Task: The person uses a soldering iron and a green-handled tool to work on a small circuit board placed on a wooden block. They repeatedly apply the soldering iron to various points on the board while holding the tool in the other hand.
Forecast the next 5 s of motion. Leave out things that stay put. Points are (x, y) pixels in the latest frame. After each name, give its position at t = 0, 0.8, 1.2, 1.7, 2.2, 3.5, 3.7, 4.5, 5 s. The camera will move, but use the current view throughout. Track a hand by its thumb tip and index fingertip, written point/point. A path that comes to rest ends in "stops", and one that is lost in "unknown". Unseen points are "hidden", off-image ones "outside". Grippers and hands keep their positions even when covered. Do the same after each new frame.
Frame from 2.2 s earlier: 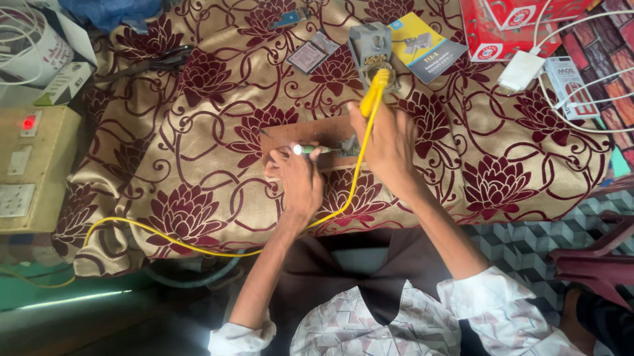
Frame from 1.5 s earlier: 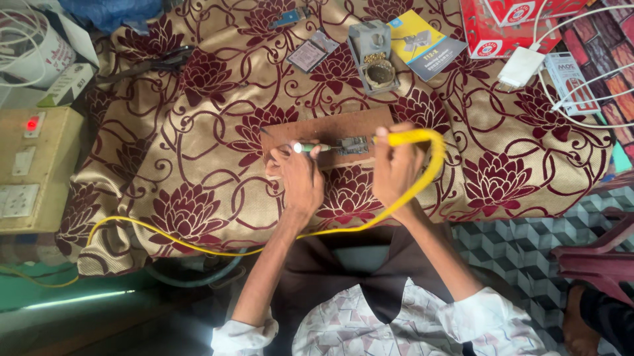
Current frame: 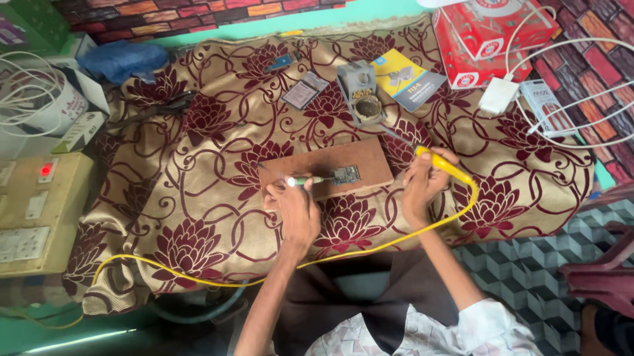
yellow soldering iron: (428, 156) (398, 121) (401, 121) (416, 164) (406, 174) (404, 173) (401, 177) (396, 176) (393, 183)
left hand: (306, 189)/(307, 177) (308, 176)/(307, 173) (305, 177)/(306, 175) (308, 181)/(309, 177) (311, 173)/(312, 174) stops
right hand: (428, 145)/(433, 145) (389, 112)/(391, 101) (397, 110)/(399, 100) (433, 152)/(418, 149) (416, 165)/(407, 163) (416, 163)/(408, 167) (414, 168)/(406, 169) (407, 169)/(402, 168) (398, 179)/(399, 177)

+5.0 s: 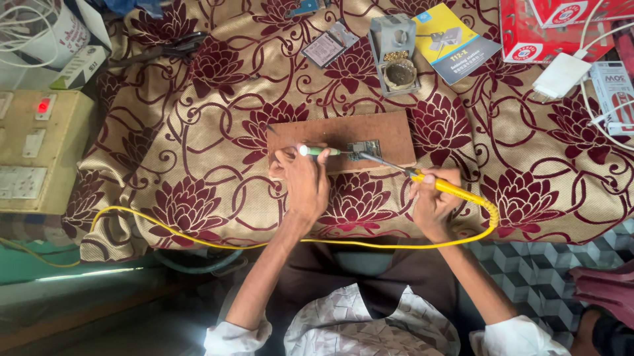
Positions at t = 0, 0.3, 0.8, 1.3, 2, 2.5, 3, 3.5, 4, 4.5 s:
yellow soldering iron: (420, 177) (420, 180) (422, 185) (426, 183) (422, 178) (421, 179) (430, 172) (427, 172) (431, 173) (445, 157)
right hand: (427, 173)/(429, 170) (424, 177)/(426, 173) (428, 189)/(428, 177) (433, 181)/(430, 173) (425, 179)/(424, 170) (424, 180)/(423, 171) (437, 174)/(435, 165) (431, 174)/(432, 165) (439, 169)/(438, 162) (465, 148)/(451, 148)

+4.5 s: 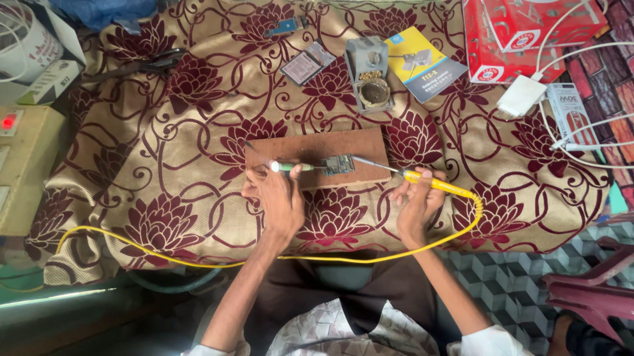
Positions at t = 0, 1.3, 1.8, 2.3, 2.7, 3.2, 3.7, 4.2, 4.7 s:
yellow soldering iron: (412, 177) (406, 171) (408, 171) (408, 174) (411, 173) (398, 157) (393, 151) (415, 170) (410, 164)
small circuit board: (339, 164) (339, 164) (339, 164) (339, 164) (339, 164) (332, 166) (325, 170) (332, 164) (332, 164)
left hand: (295, 169)/(295, 165) (292, 164)/(292, 164) (293, 165)/(295, 163) (292, 166)/(294, 163) (294, 168)/(295, 168) (290, 166)/(293, 164) (282, 167)/(286, 167) (283, 168)/(288, 162) (285, 171)/(289, 161)
right hand: (429, 168)/(417, 168) (421, 163)/(411, 167) (424, 163)/(410, 166) (424, 163)/(413, 167) (425, 164)/(414, 167) (406, 149)/(403, 161) (403, 141)/(403, 160) (432, 154)/(425, 161) (426, 151)/(412, 158)

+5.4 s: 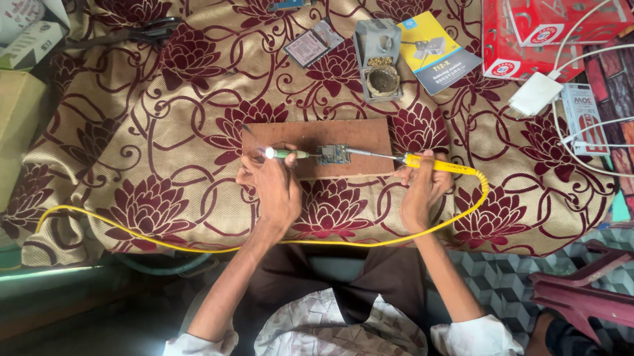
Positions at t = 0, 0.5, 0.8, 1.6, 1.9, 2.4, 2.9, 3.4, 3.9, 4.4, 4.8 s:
yellow soldering iron: (414, 161) (417, 161) (417, 160) (437, 147) (448, 101) (421, 105) (428, 121) (424, 166) (419, 168) (418, 167) (417, 163)
left hand: (289, 156)/(294, 150) (288, 167)/(294, 150) (290, 158)/(297, 148) (290, 157)/(297, 151) (288, 161)/(295, 153) (290, 166)/(296, 150) (288, 173)/(292, 154) (282, 171)/(289, 155) (280, 171)/(290, 149) (286, 170)/(295, 159) (286, 171)/(294, 156)
right hand: (429, 148)/(415, 158) (439, 147)/(427, 153) (438, 149)/(421, 154) (457, 141)/(440, 137) (459, 96)/(455, 86) (421, 97)/(421, 90) (436, 114)/(437, 106) (451, 156)/(430, 156) (442, 155)/(423, 160) stops

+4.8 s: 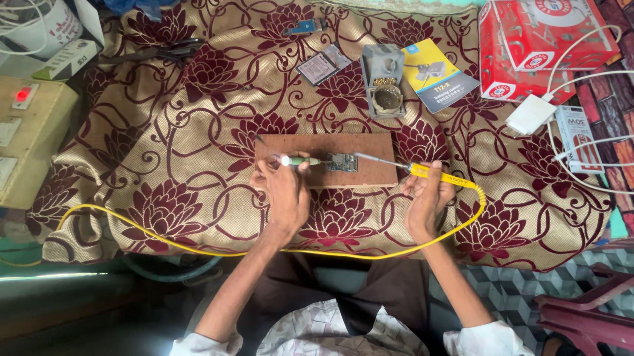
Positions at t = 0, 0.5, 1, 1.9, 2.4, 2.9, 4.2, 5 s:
yellow soldering iron: (419, 170) (424, 170) (419, 171) (420, 173) (419, 169) (418, 173) (407, 182) (409, 182)
green-handled screwdriver: (300, 161) (301, 160) (301, 159) (300, 159) (300, 159) (299, 160) (289, 171) (289, 171)
small circuit board: (343, 162) (343, 162) (343, 162) (343, 162) (343, 162) (338, 162) (331, 170) (331, 170)
left hand: (298, 176)/(306, 161) (298, 178)/(306, 161) (298, 177)/(306, 155) (296, 176)/(304, 157) (296, 177)/(306, 156) (294, 177)/(305, 159) (288, 197)/(294, 168) (286, 188)/(296, 171)
right hand: (440, 161)/(421, 166) (445, 161)/(427, 164) (440, 160)/(425, 164) (439, 162)/(424, 168) (435, 160)/(419, 165) (433, 161)/(422, 170) (425, 163)/(408, 172) (429, 164)/(405, 173)

